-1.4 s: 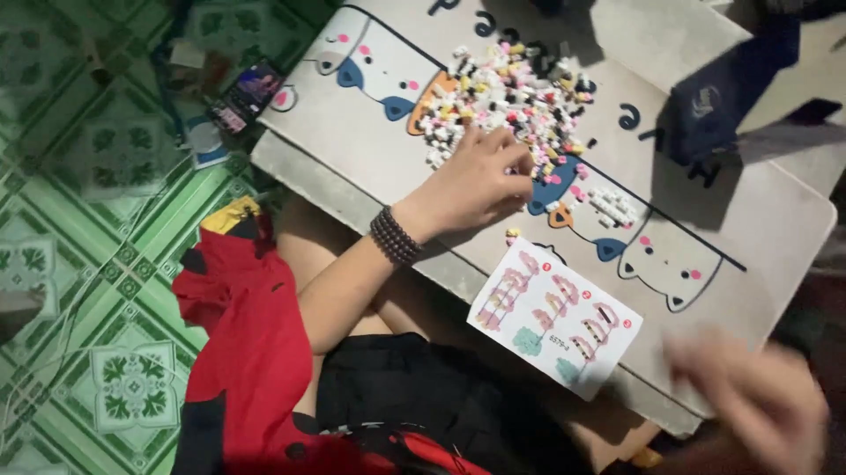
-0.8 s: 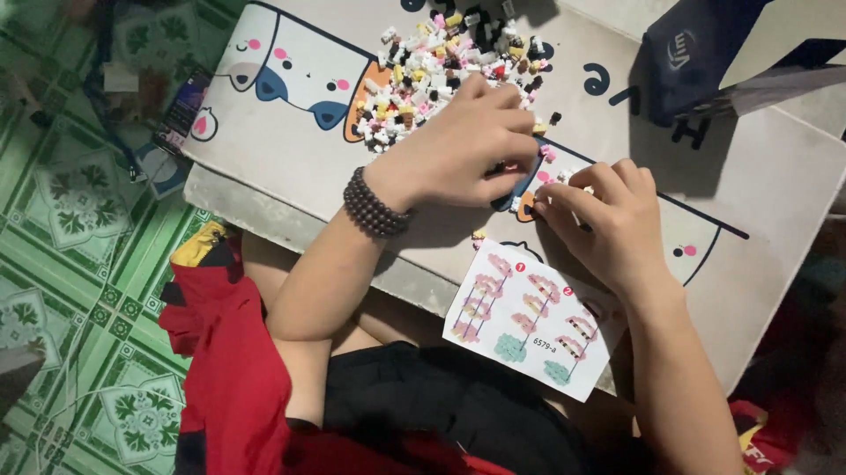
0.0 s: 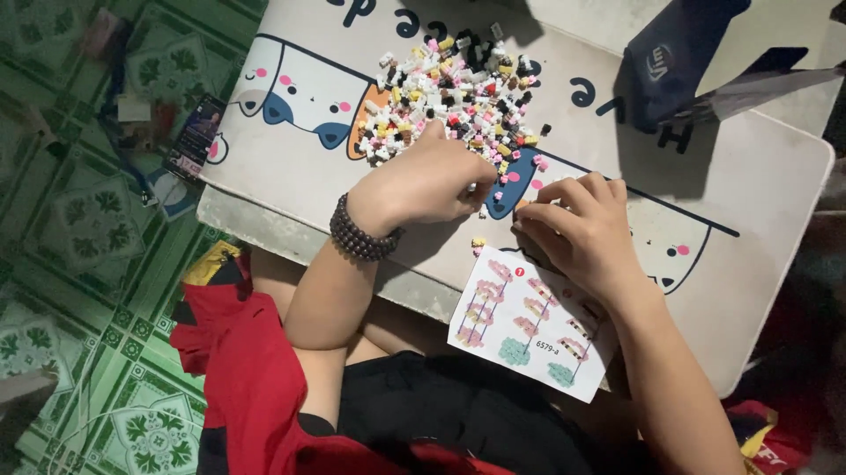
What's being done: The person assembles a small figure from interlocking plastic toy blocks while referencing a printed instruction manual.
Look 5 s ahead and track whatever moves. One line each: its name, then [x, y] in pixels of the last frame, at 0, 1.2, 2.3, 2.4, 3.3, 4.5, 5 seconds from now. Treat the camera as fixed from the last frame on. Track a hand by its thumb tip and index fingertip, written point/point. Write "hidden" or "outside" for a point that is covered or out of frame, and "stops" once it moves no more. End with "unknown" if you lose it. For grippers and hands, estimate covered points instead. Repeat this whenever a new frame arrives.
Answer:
left hand: [473, 216]/[477, 209] [527, 216]/[526, 209] [529, 216]/[524, 210] [529, 215]/[522, 208] [527, 213]/[524, 210] [532, 205]/[516, 197] [531, 208]/[518, 204]
right hand: [521, 216]/[520, 212] [535, 218]/[538, 215] [538, 218]/[542, 216] [538, 218]/[542, 216] [539, 217]/[544, 216] [841, 151]/outside [812, 170]/[797, 146]

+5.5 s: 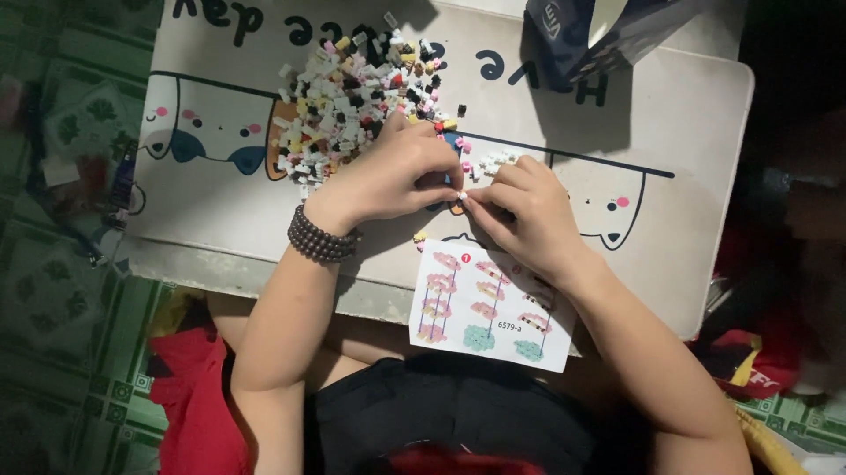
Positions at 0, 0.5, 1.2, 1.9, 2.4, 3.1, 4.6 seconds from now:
right hand: [469, 201]/[473, 199] [471, 201]/[471, 199] [472, 201]/[474, 199] [474, 202]/[475, 200] [473, 202]/[475, 202] [473, 204]/[476, 202] [488, 199]/[483, 193]

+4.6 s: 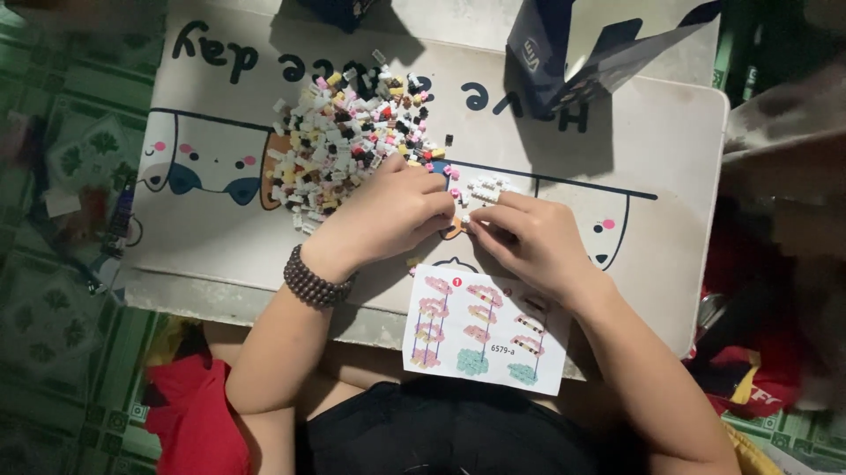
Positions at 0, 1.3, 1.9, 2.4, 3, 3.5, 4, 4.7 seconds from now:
left hand: [453, 226]/[443, 216] [467, 212]/[461, 212] [465, 223]/[463, 217] [467, 217]/[464, 214] [468, 218]/[463, 215] stops

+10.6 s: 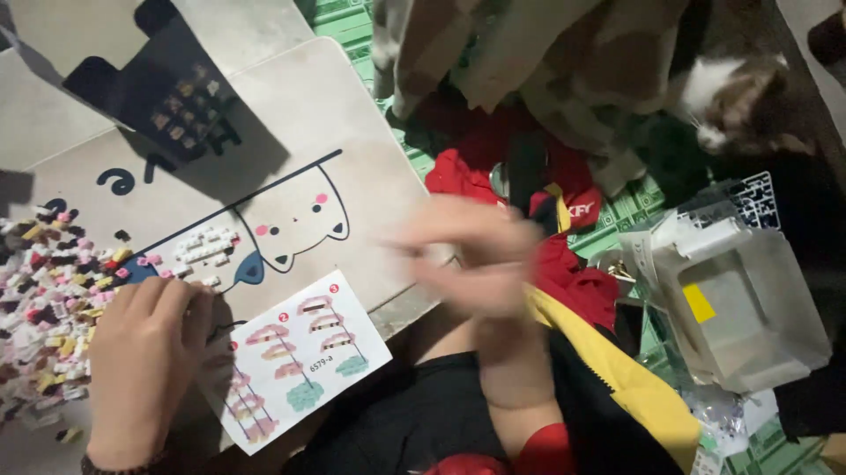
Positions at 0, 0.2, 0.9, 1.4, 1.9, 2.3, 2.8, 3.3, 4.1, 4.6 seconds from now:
left hand: [208, 295]/[198, 298] [208, 282]/[194, 290] [192, 292]/[182, 304] [195, 288]/[195, 293] [198, 286]/[194, 282] [199, 288]/[193, 283] [208, 294]/[195, 288] [214, 285]/[204, 278] [210, 285]/[212, 270] [208, 290]/[201, 282]
right hand: [393, 314]/[377, 288] [748, 426]/[665, 396] [561, 222]/[580, 239] [372, 450]/[351, 412] [354, 465]/[332, 417] [366, 432]/[383, 410] [445, 302]/[450, 252] [428, 345]/[434, 333] [304, 323]/[298, 303] [613, 343]/[608, 264]

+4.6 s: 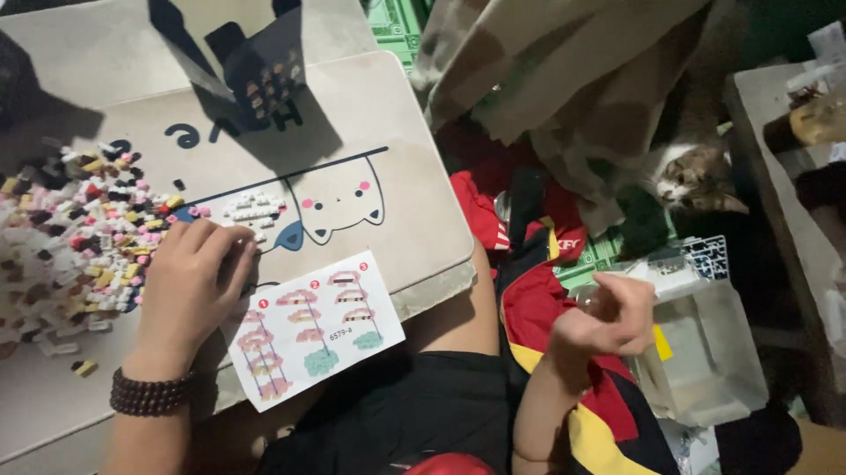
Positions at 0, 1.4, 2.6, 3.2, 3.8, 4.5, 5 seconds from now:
small white toy block piece: [259, 237] [256, 241] [260, 225] [253, 244] stops
right hand: [616, 324]/[611, 267] [271, 237]/[248, 225] [288, 227]/[262, 220] [275, 244]/[266, 236] [268, 246]/[262, 240] [271, 246]/[247, 240] [275, 245]/[259, 238]

